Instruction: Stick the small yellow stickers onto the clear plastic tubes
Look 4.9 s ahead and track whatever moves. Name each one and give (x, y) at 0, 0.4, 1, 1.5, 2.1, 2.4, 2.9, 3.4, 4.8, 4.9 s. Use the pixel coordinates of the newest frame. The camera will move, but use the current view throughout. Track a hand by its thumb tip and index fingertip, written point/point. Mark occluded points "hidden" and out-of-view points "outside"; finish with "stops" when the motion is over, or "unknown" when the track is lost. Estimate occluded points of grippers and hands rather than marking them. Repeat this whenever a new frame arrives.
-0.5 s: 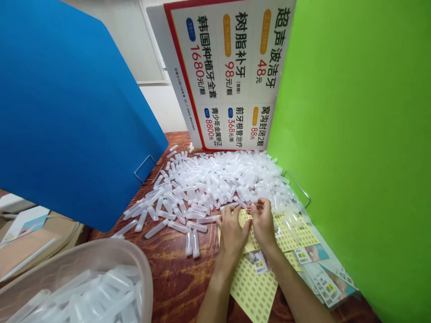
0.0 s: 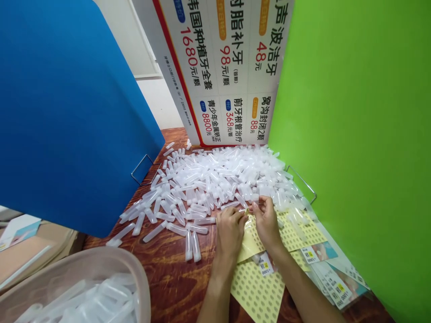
clear plastic tube with white cap: (257, 205) (257, 206) (258, 206) (258, 207) (254, 207) (254, 207) (254, 208) (243, 209) (258, 209) (258, 209)
partly used yellow sticker sheet: (249, 236) (248, 236) (248, 238) (249, 237) (249, 239) (249, 239) (247, 242) (245, 248) stops
left hand: (245, 216)/(248, 215) (241, 214)/(244, 213) (247, 223)/(241, 216) (248, 221)/(243, 216) (244, 217)/(246, 217) (243, 215)/(245, 211) (242, 213)/(244, 213) (234, 206)/(233, 204) (242, 211)/(239, 209) (242, 210)/(239, 209)
right hand: (253, 201)/(255, 200) (253, 201)/(254, 200) (253, 201)/(253, 200) (254, 202)/(252, 201) (251, 205)/(249, 202) (250, 205)/(249, 202) (250, 206)/(248, 203) (243, 210)/(240, 207) (246, 208)/(250, 218) (246, 209)/(250, 218)

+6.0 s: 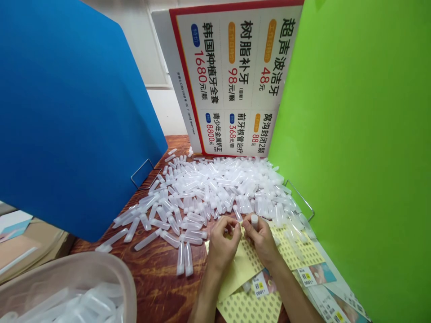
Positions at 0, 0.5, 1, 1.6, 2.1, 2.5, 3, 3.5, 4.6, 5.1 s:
clear plastic tube with white cap: (255, 221) (254, 220) (247, 226) (245, 227) (245, 227) (244, 228) (245, 229) hidden (260, 221) (173, 258)
left hand: (238, 224)/(239, 229) (235, 223)/(236, 228) (240, 227)/(242, 233) (240, 226)/(239, 234) (240, 226)/(239, 234) (240, 227)/(239, 235) (240, 228)/(239, 234) (243, 224)/(241, 239) (241, 228)/(246, 237) unknown
right hand: (243, 220)/(245, 227) (244, 221)/(241, 222) (240, 229)/(235, 219) (241, 230)/(233, 218) (241, 230)/(233, 219) (242, 230)/(233, 219) (242, 229)/(234, 220) (242, 229)/(234, 221) (248, 218)/(249, 207) (160, 263)/(158, 266)

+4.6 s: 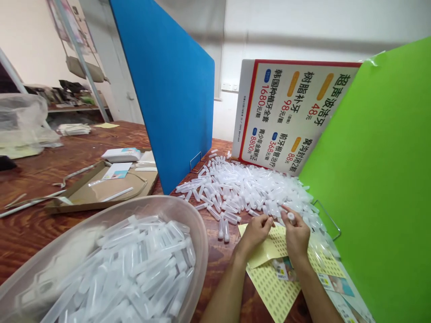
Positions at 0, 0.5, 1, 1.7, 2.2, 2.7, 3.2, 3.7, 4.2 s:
clear plastic tube with white cap: (290, 217) (226, 217) hidden hidden hidden hidden hidden hidden hidden
clear plastic tube with white cap: (226, 231) (226, 231) (257, 209) (278, 220) (276, 217) (275, 217) (272, 218) stops
right hand: (282, 211)/(282, 206) (219, 217)/(215, 219) (253, 207)/(252, 206) (275, 212)/(274, 214) (278, 211)/(275, 212) (277, 211)/(273, 211) (274, 211)/(271, 214) stops

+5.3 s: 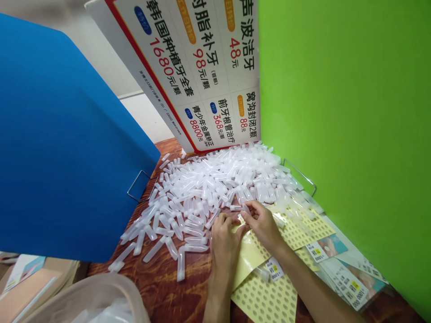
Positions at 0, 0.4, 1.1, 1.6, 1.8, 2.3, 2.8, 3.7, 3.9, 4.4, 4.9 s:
left hand: (242, 224)/(240, 224) (241, 224)/(239, 224) (241, 224)/(239, 225) (238, 220)/(239, 226) (237, 219)/(239, 224) (238, 216)/(240, 219) (237, 216)/(243, 215) (248, 219)/(247, 219) (246, 217)/(246, 218) stops
right hand: (241, 211)/(241, 210) (241, 211)/(241, 209) (242, 211)/(241, 209) (243, 208)/(242, 206) (248, 203)/(248, 193) (252, 200)/(254, 198) (257, 203)/(258, 199) (256, 203)/(257, 198) (256, 203)/(256, 198) (255, 203)/(254, 199) (253, 202)/(253, 200)

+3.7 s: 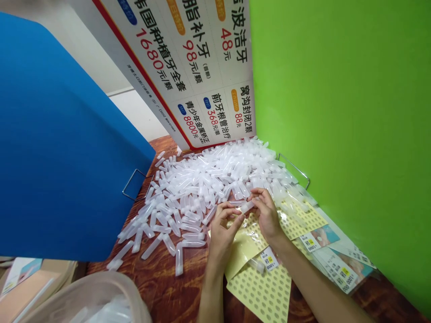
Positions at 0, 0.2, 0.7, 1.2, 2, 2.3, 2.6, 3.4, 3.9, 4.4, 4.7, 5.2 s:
clear plastic tube with white cap: (246, 206) (246, 208) (245, 209) (246, 209) (243, 215) (244, 221) (244, 219) hidden hidden hidden hidden hidden
clear plastic tube with white cap: hidden hidden hidden hidden hidden hidden hidden hidden hidden (251, 202) (249, 202) (241, 207)
partly used yellow sticker sheet: (242, 244) (242, 244) (242, 244) (242, 244) (242, 244) (242, 244) (242, 244) (242, 244) (235, 243) (239, 233) (239, 237) (241, 243)
left hand: (243, 214)/(242, 214) (241, 212)/(241, 213) (241, 212)/(241, 213) (241, 212)/(241, 213) (245, 217)/(243, 221) (243, 222)/(243, 228) (240, 222)/(244, 229) unknown
right hand: (251, 198)/(252, 193) (250, 198)/(251, 193) (249, 198)/(249, 194) (248, 197)/(248, 195) (246, 202)/(244, 201) (243, 208)/(243, 208) (242, 209)/(245, 206) unknown

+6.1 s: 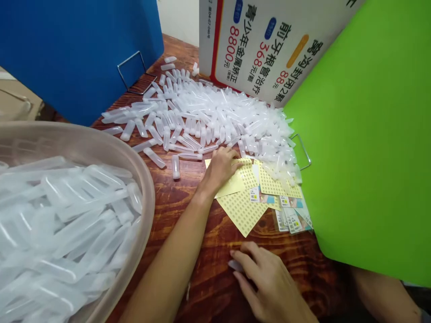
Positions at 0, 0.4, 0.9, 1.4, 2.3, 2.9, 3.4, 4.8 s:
clear plastic tube with white cap: (238, 266) (315, 184) (251, 161) (257, 160) stops
partly used yellow sticker sheet: (229, 178) (231, 178) (232, 183) (237, 179) stops
right hand: (244, 272)/(232, 255) (293, 171)/(299, 169) (254, 146)/(254, 148) (261, 147)/(259, 148) stops

